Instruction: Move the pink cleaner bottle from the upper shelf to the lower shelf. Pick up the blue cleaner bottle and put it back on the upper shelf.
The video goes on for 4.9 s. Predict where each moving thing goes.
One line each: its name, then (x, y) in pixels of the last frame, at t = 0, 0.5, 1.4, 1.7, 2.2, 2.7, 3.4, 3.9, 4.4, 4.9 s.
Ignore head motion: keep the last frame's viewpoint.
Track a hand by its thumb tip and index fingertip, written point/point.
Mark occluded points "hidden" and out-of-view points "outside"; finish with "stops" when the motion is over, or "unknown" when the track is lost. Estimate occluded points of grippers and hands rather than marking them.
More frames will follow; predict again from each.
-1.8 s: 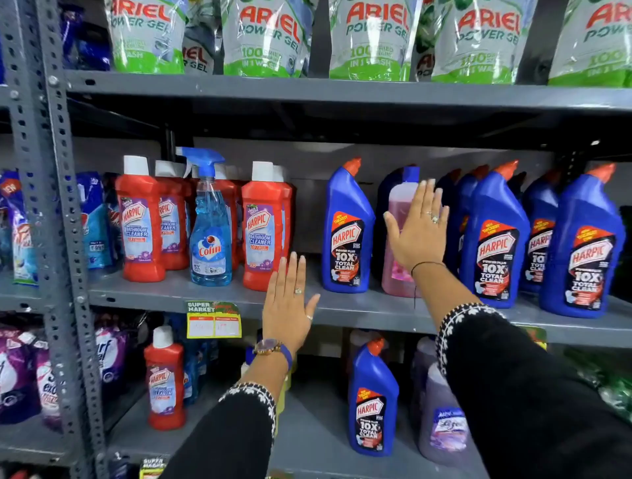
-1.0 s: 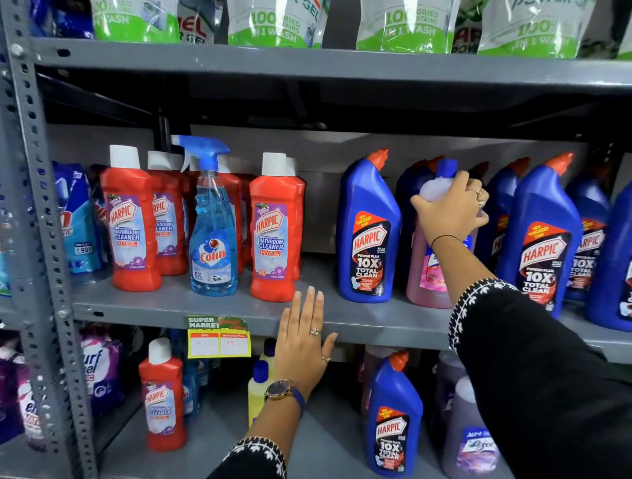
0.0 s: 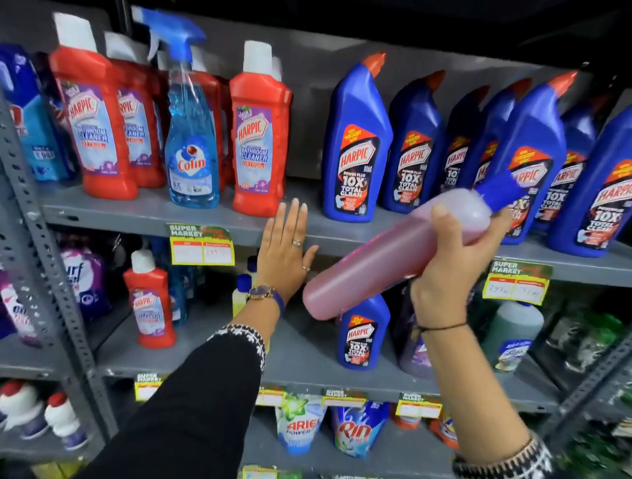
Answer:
pink Lizol cleaner bottle: (405, 247) (328, 320) (303, 319) (310, 322) stops
blue Harpic cleaner bottle: (362, 328) (362, 328) (362, 328) (362, 328) (357, 317) (384, 307) (459, 207) (446, 157) (422, 154) (432, 153)
right hand: (438, 211)/(483, 192) (317, 296)/(350, 281) (286, 301)/(313, 281) (325, 280)/(368, 268) (343, 305)/(370, 298) (384, 288)/(424, 274) (496, 163)/(536, 146) (434, 113)/(482, 100) (396, 150)/(460, 112) (389, 187)/(468, 153)

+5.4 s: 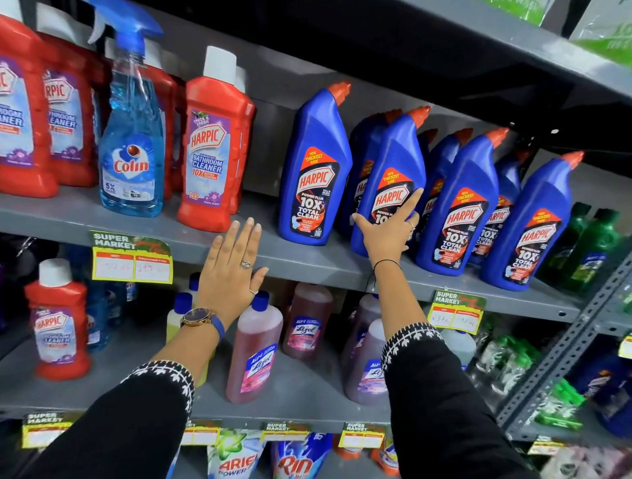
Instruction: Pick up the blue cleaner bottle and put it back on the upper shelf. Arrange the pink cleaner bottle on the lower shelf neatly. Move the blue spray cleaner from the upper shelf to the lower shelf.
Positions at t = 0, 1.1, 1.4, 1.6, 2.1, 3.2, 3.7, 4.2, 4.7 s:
pink Lizol cleaner bottle: (255, 349) (252, 346) (269, 340) (296, 333) (313, 343) stops
left hand: (263, 259)/(255, 221) (264, 259)/(254, 223) (265, 259)/(254, 224) (265, 258)/(255, 224) (264, 258)/(254, 223) (262, 260)/(252, 221) (121, 246)/(94, 194) outside outside
right hand: (353, 215)/(420, 191) (228, 341)/(281, 308) (247, 334)/(296, 306) (275, 321)/(327, 305) (291, 333)/(340, 319) (288, 368)/(325, 330) (53, 464)/(99, 374) outside (30, 73)/(94, 57)

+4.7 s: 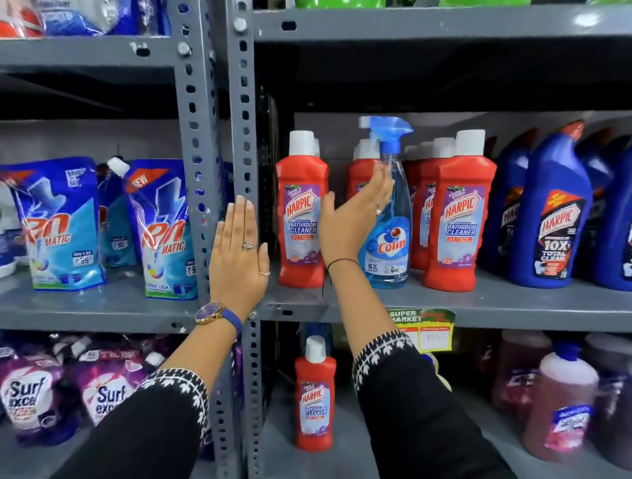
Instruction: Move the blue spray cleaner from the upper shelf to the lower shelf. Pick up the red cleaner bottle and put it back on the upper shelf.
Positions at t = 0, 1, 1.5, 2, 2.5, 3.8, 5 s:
blue Colin spray bottle: (389, 212) (366, 210) (345, 283) (314, 394) (322, 458) (351, 385) (345, 391)
left hand: (261, 238)/(243, 201) (261, 239)/(245, 202) (260, 239)/(244, 202) (257, 239)/(243, 203) (257, 238)/(241, 211) (255, 243)/(249, 238) (258, 240)/(249, 216)
right hand: (331, 192)/(377, 166) (369, 169)/(384, 165) (364, 214)/(362, 208) (320, 327)/(312, 315) (313, 416)/(303, 405) (348, 362)/(378, 350) (289, 412)/(329, 391)

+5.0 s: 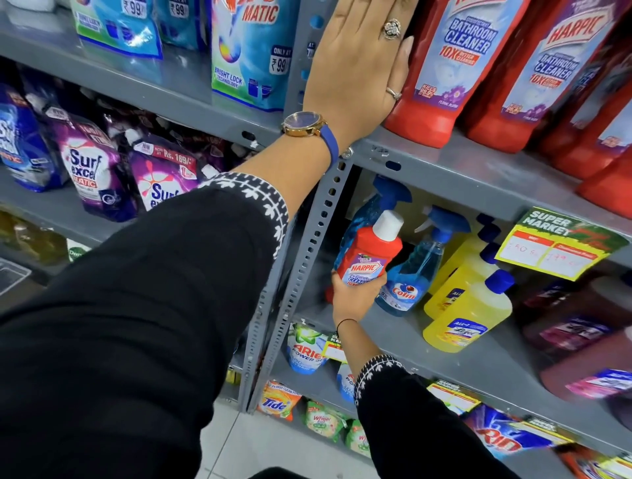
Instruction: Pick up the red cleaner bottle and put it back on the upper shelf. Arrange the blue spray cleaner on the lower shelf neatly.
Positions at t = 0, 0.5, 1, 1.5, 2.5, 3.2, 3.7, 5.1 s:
blue Colin spray bottle: (415, 269) (415, 269) (415, 269) (415, 269) (415, 269) (415, 269) (415, 269) (360, 268)
red Harpic cleaner bottle: (365, 259) (394, 256) (540, 179) outside (623, 25) (614, 31) (621, 31) (621, 31)
right hand: (331, 271)/(374, 268) (339, 263)/(389, 248) (405, 196)/(461, 173) (558, 57)/outside (494, 119)/(618, 102) (492, 118)/(618, 105) (469, 150)/(556, 126) (348, 272)/(372, 263)

